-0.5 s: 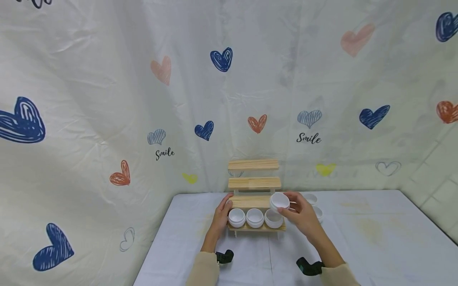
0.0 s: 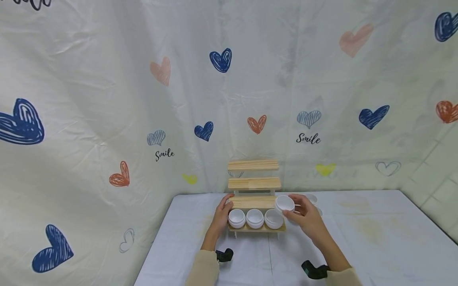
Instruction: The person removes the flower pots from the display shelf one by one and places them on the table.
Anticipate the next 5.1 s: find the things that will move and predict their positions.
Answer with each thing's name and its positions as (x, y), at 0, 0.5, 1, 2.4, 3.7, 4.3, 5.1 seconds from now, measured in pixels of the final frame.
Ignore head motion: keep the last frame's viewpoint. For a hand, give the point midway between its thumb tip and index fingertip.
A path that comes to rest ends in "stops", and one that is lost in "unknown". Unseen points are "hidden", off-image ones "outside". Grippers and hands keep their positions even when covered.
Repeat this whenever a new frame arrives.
small white flower pot: (285, 205) (290, 207) (295, 209) (303, 216) (299, 228) stops
right hand: (291, 204) (297, 206) (302, 209) (311, 216) (307, 228) stops

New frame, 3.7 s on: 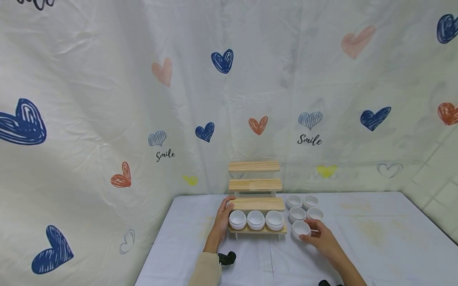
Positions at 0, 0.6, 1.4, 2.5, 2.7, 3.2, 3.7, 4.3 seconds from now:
right hand: (308, 229) (308, 230) (308, 230) (309, 230) (309, 230) (309, 230) (310, 229) (299, 219)

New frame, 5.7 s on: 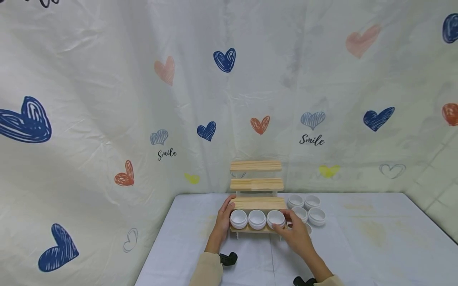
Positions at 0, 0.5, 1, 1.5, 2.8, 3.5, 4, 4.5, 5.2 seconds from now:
small white flower pot: (276, 219) (276, 220) (276, 220) (276, 220) (295, 221) (316, 222) (323, 224) (324, 227) (325, 230)
right hand: (283, 219) (283, 219) (283, 219) (283, 219) (301, 221) (322, 220) (330, 224) (332, 226) (333, 230)

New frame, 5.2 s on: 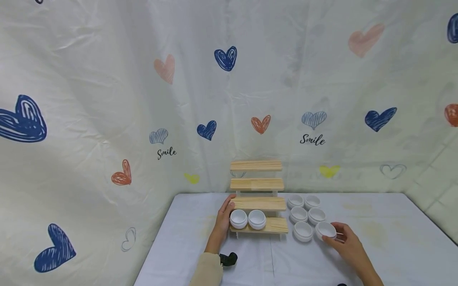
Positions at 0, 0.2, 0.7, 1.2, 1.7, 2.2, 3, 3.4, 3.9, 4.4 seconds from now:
right hand: (334, 230) (333, 232) (331, 233) (331, 231) (330, 230) (331, 230) (333, 229) (335, 226) (328, 220) (298, 223)

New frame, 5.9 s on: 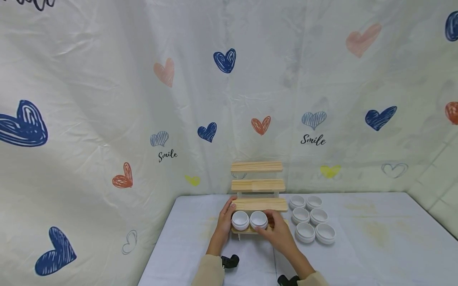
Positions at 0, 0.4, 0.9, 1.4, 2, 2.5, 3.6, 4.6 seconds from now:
small white flower pot: (259, 221) (259, 221) (259, 221) (259, 221) (260, 222) (261, 223) (267, 229) (281, 235)
right hand: (265, 221) (265, 220) (265, 221) (265, 221) (265, 222) (266, 223) (273, 230) (286, 235)

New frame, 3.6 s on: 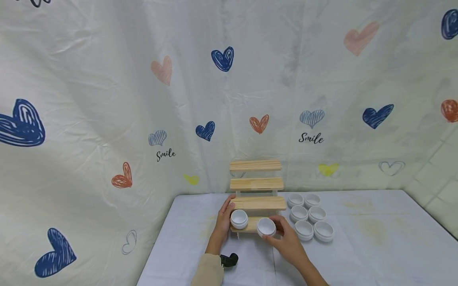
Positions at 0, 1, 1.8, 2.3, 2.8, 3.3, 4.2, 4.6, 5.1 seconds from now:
small white flower pot: (266, 227) (279, 233) (289, 239) (293, 244) (299, 246) (302, 248) (309, 248) stops
right hand: (272, 228) (285, 233) (294, 239) (298, 244) (305, 247) (309, 249) (315, 248) stops

